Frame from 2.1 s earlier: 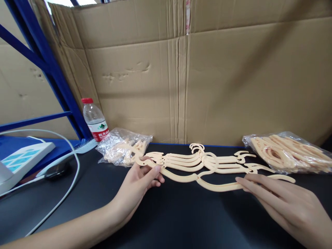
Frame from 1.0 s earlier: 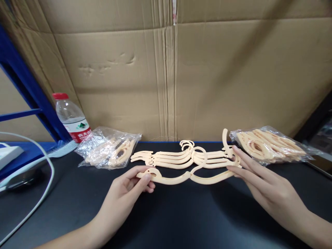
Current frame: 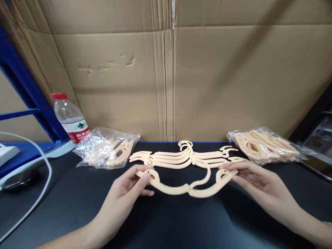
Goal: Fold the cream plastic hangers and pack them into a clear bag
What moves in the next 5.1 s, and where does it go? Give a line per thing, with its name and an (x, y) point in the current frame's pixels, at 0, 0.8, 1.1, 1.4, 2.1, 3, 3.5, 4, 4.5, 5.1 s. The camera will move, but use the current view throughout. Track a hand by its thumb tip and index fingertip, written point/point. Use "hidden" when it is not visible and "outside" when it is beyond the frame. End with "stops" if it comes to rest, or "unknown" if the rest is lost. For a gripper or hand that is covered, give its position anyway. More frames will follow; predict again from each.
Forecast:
cream folding plastic hanger: (189, 188) (182, 200) (184, 207) (181, 203) (184, 202) (181, 199) stops
cream folding plastic hanger: (191, 161) (191, 161) (191, 161) (191, 161) (191, 161) (191, 161) (192, 160) (196, 150) (201, 146) (193, 150)
left hand: (152, 173)/(154, 171) (175, 172)/(173, 163) (179, 178)/(177, 169) (179, 174)/(177, 166) (183, 230)/(185, 201) (163, 177)/(165, 174) (159, 169)/(159, 170) (158, 166)/(157, 169) (155, 158)/(154, 149) (163, 167)/(163, 174)
right hand: (233, 177)/(227, 172) (188, 192)/(179, 193) (190, 202)/(189, 210) (186, 203)/(191, 200) (198, 223)/(191, 210) (220, 171)/(216, 166) (219, 171)/(217, 170) (222, 166)/(220, 165) (227, 166)/(225, 165) (228, 168)/(217, 159)

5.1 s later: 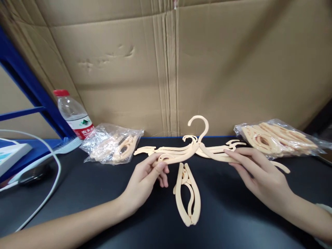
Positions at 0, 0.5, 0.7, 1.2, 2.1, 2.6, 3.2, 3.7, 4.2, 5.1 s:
cream folding plastic hanger: (187, 194) (187, 194) (187, 194) (187, 194) (187, 194) (187, 194) (187, 194) (189, 193) (188, 191) (184, 185)
cream folding plastic hanger: (199, 145) (195, 147) (194, 147) (195, 152) (208, 186) (205, 203) (206, 208) (219, 184) (211, 188) (208, 187)
left hand: (168, 162)/(168, 169) (161, 158)/(161, 166) (161, 157)/(160, 166) (163, 155)/(161, 165) (181, 165)/(176, 176) (188, 175)/(185, 186) (192, 178)/(188, 183) (186, 201)/(196, 198) (192, 233)/(208, 224) (187, 213)/(198, 211)
right hand: (236, 163)/(225, 154) (247, 155)/(231, 151) (245, 159)/(227, 152) (234, 157)/(232, 152) (226, 185)/(211, 172) (228, 222)/(207, 191) outside/(203, 204) (219, 184)/(206, 168) (218, 205)/(201, 178) (216, 216)/(201, 183)

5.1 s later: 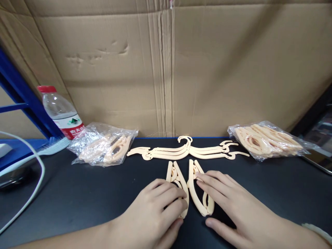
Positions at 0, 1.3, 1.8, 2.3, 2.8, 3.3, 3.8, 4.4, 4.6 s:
cream folding plastic hanger: (188, 152) (188, 152) (191, 152) (191, 147) (193, 140) (201, 130) (191, 143) (186, 143) (186, 143)
left hand: (180, 216)/(191, 213) (164, 175)/(167, 178) (160, 175)/(165, 177) (156, 168)/(160, 171) (159, 169)/(161, 170) (154, 157)/(151, 142) (165, 168)/(160, 150) (156, 156)/(154, 167) (155, 155)/(154, 166)
right hand: (209, 217)/(195, 184) (218, 163)/(210, 158) (217, 160)/(216, 162) (220, 158)/(217, 159) (224, 155)/(220, 156) (231, 154)/(228, 151) (229, 159)/(224, 157) (232, 155)/(224, 150) (238, 156)/(222, 152)

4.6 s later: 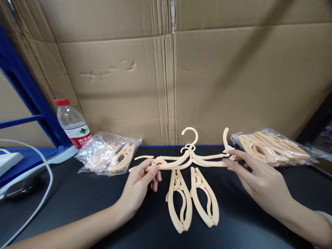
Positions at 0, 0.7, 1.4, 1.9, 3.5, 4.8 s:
cream folding plastic hanger: (179, 200) (179, 200) (179, 200) (179, 200) (179, 200) (170, 189)
cream folding plastic hanger: (205, 196) (205, 196) (205, 196) (205, 196) (205, 196) (193, 193)
cream folding plastic hanger: (191, 153) (193, 156) (210, 195) (201, 196) (211, 221) (219, 198)
left hand: (160, 164)/(158, 175) (161, 166)/(162, 170) (175, 180)/(169, 189) (186, 192)/(179, 199) (193, 204)/(192, 201) outside/(203, 204)
right hand: (243, 166)/(227, 161) (234, 165)/(229, 158) (234, 174)/(226, 161) (224, 216)/(205, 190) unknown

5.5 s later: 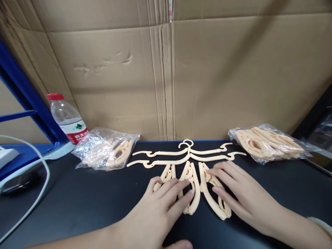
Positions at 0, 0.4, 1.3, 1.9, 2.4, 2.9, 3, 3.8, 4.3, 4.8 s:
cream folding plastic hanger: (166, 181) (166, 180) (162, 193) stops
cream folding plastic hanger: (189, 156) (189, 156) (191, 156) (199, 134) (207, 132) (198, 140) (195, 145) (188, 149) stops
left hand: outside/(201, 196) outside/(200, 193) (172, 194)/(181, 178) (162, 173)/(164, 162) (160, 170)/(160, 165) (157, 163)/(144, 142) (160, 165)/(151, 145) (155, 160)/(158, 166) stops
right hand: (215, 189)/(207, 178) (215, 223)/(194, 195) (221, 162)/(216, 160) (227, 154)/(225, 153) (234, 155)/(232, 151) (232, 159)/(226, 154) (230, 160)/(224, 155) (236, 158)/(224, 152) (240, 160)/(222, 153) (231, 159)/(226, 154)

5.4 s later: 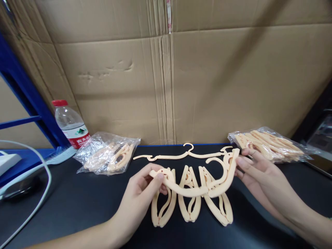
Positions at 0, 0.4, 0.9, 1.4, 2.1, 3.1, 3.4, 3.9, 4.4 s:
cream folding plastic hanger: (205, 190) (202, 201) (201, 204) (202, 202) (199, 208) (232, 178) (231, 183) (233, 186) (233, 186)
left hand: (163, 171)/(166, 176) (181, 186)/(174, 193) (184, 189)/(177, 197) (186, 194)/(182, 202) (182, 185)/(178, 196) (174, 176)/(174, 175) (169, 172)/(170, 172) (167, 170)/(167, 171) (164, 169)/(164, 170)
right hand: (238, 157)/(240, 153) (224, 199)/(207, 188) (222, 220)/(202, 195) (225, 221)/(205, 191) (225, 232)/(202, 198) (223, 163)/(223, 172) (226, 171)/(230, 178) (228, 162)/(226, 162) (221, 159)/(217, 159)

